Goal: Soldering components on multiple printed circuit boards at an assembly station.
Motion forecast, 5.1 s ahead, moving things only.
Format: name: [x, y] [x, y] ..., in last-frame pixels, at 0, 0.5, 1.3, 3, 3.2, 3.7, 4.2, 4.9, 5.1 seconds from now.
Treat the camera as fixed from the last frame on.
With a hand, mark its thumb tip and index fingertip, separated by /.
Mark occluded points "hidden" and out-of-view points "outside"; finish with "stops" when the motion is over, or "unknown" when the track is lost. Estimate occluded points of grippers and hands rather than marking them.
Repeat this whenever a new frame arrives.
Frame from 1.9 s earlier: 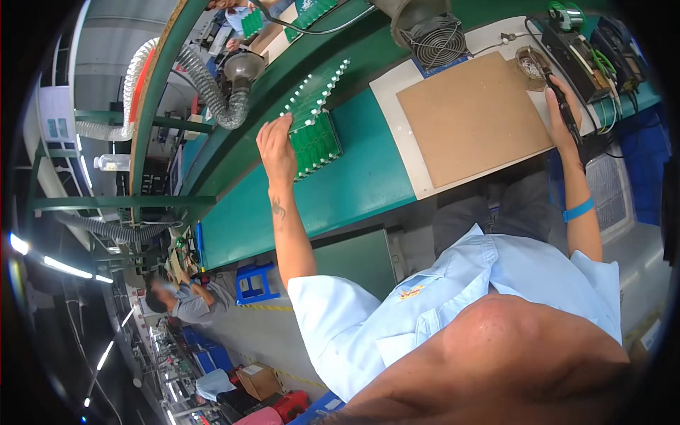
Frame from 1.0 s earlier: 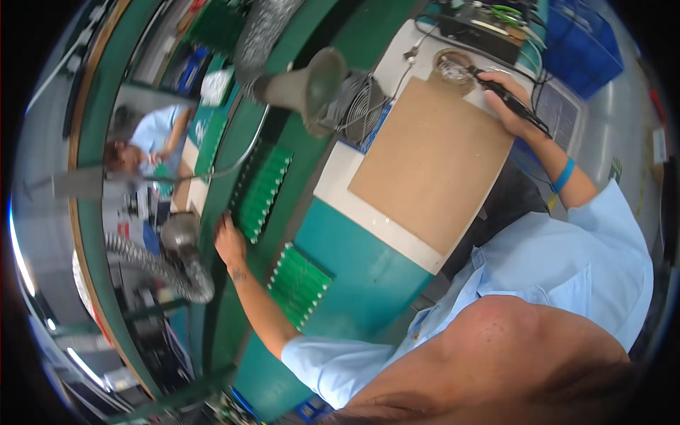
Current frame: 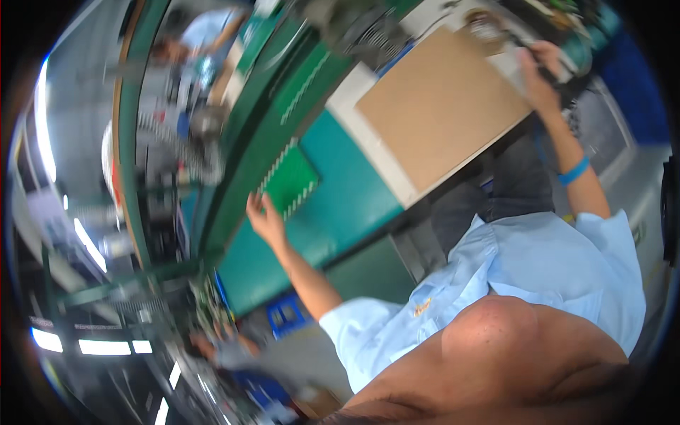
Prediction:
black soldering iron: [539, 66] [493, 26] stops
left hand: [265, 196]/[252, 195] [266, 223]/[264, 222] [266, 224]/[269, 219] [263, 225]/[272, 219] [263, 226]/[273, 219] [262, 227]/[268, 221] stops
right hand: [519, 52]/[528, 43] [520, 28]/[509, 24] [339, 149]/[337, 147] [314, 163]/[313, 151] [313, 164]/[313, 151] [314, 162]/[314, 148] [391, 165]/[378, 149] [387, 180]/[374, 170] [413, 163]/[400, 149]

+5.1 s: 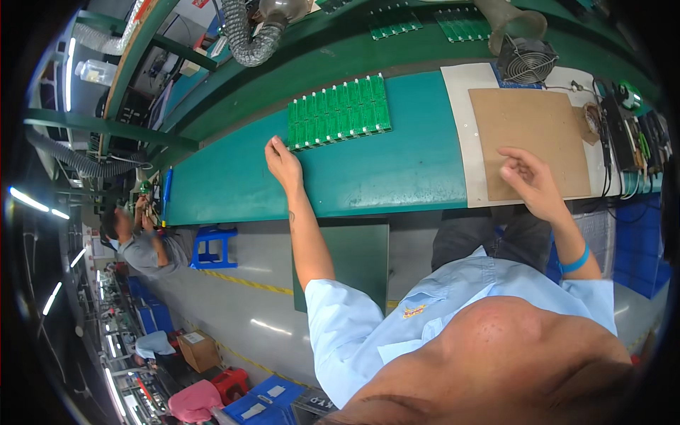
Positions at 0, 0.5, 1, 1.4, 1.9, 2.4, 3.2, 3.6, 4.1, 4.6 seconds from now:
green circuit board panel: hidden [329, 22] [334, 15] [331, 11] [303, 25] [385, 112] [517, 191] [519, 197] stops
left hand: [276, 140]/[279, 139] [286, 77]/[284, 78] [294, 33]/[309, 36] [289, 36]/[301, 31] [263, 58]/[274, 51] [306, 147]/[323, 131] [450, 186]/[462, 174] [456, 196]/[469, 185] [458, 200]/[471, 188] [464, 203]/[478, 189]
right hand: [505, 175]/[499, 156] [559, 171]/[557, 160] [566, 186]/[565, 175] [563, 190]/[562, 179] [559, 197]/[558, 185] [550, 181]/[545, 165] [542, 147]/[539, 139] [527, 155]/[528, 148] [534, 149]/[533, 142] [537, 152]/[536, 147]

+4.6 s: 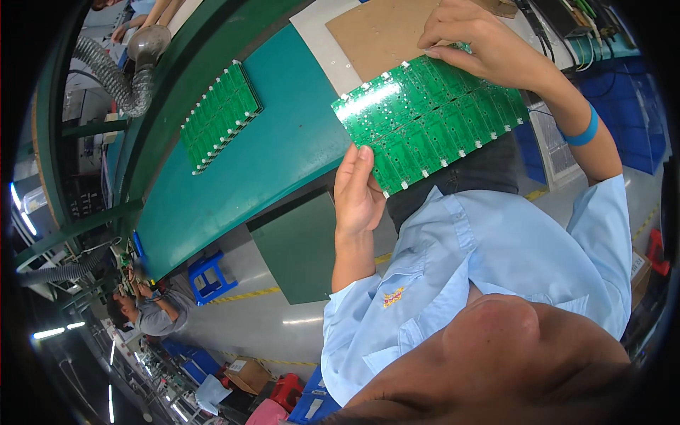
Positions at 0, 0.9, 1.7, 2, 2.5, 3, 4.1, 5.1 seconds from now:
right hand: [432, 51]/[429, 45] [432, 58]/[430, 54] [415, 68]/[414, 65] [414, 63]/[412, 58] [414, 66]/[414, 64] [414, 66]/[416, 64] [415, 69]/[416, 68] [417, 56]/[413, 54]

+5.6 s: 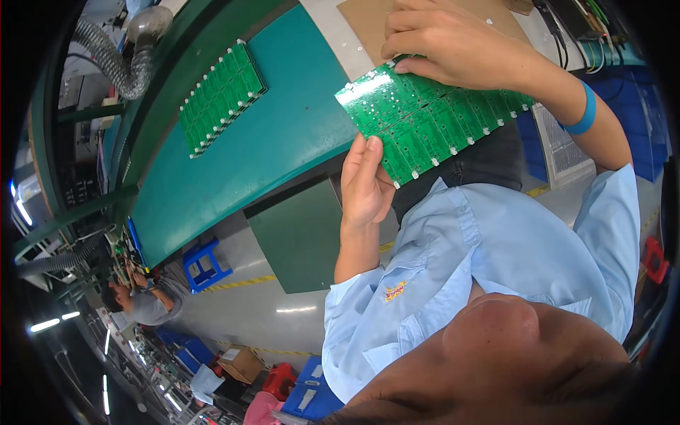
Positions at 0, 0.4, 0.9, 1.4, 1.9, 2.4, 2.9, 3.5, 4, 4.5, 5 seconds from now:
green circuit board panel: [433, 112] [434, 109] [425, 107] [306, 102] [305, 106] [370, 90] [409, 83] [407, 106] [412, 106] [413, 102] [424, 99]
left hand: [369, 141]/[380, 116] [372, 143]/[385, 118] [362, 148]/[373, 124] [258, 190]/[257, 161] [268, 184]/[265, 157] [319, 150]/[323, 126] [362, 128]/[368, 104] [360, 141]/[371, 118] [367, 137]/[378, 113] unknown
right hand: [397, 64]/[394, 57] [400, 62]/[398, 57] [421, 18]/[415, 19] [429, 23]/[427, 22] [412, 80]/[413, 77] [470, 10]/[462, 6] [449, 19]/[438, 12] [383, 57]/[374, 51] [384, 65]/[383, 61] [385, 66]/[384, 61] [377, 72]/[374, 65]

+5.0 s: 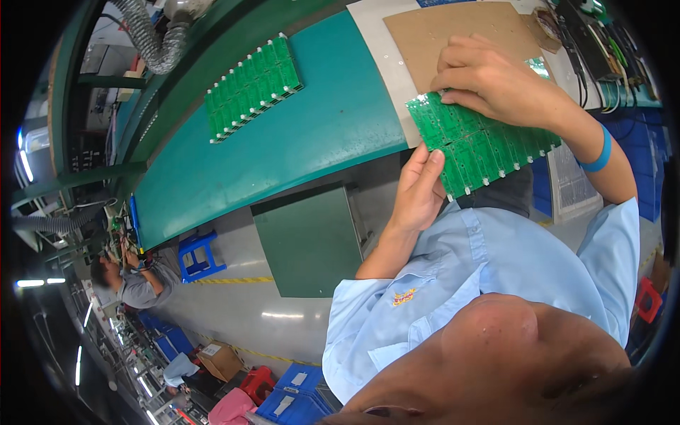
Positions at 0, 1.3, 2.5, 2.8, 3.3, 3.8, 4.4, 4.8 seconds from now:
green circuit board panel: [489, 130] [474, 115] [482, 104] [471, 101] [468, 101] [471, 116] [474, 119] [469, 121]
left hand: [434, 153]/[445, 131] [407, 150]/[416, 125] unknown
right hand: [450, 91]/[448, 83] [440, 89]/[441, 85] [451, 89]/[447, 85] [447, 88]/[442, 85] [450, 85]/[443, 81] [435, 83]/[435, 78] [432, 89]/[429, 83] [419, 97]/[414, 89]

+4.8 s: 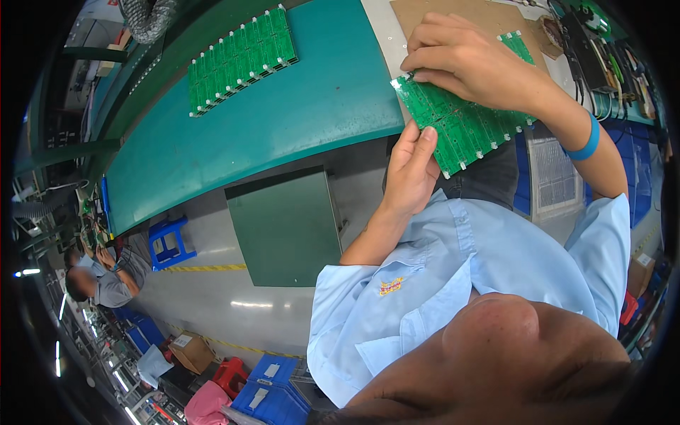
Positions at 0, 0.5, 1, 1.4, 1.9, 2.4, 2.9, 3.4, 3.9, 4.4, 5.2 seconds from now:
green circuit board panel: [471, 101] [470, 100] [468, 100] [470, 93] [471, 72] [478, 58] [491, 79] [496, 86] [449, 51] [371, 53] [396, 80]
right hand: [424, 73]/[420, 65] [419, 68]/[417, 63] [439, 87]/[437, 79] [423, 86]/[426, 79] [451, 59]/[449, 60] [488, 69]/[484, 69] [504, 102]/[493, 100] [505, 112]/[494, 111] [466, 198]/[461, 203] [403, 199]/[398, 200] [330, 59]/[321, 54]

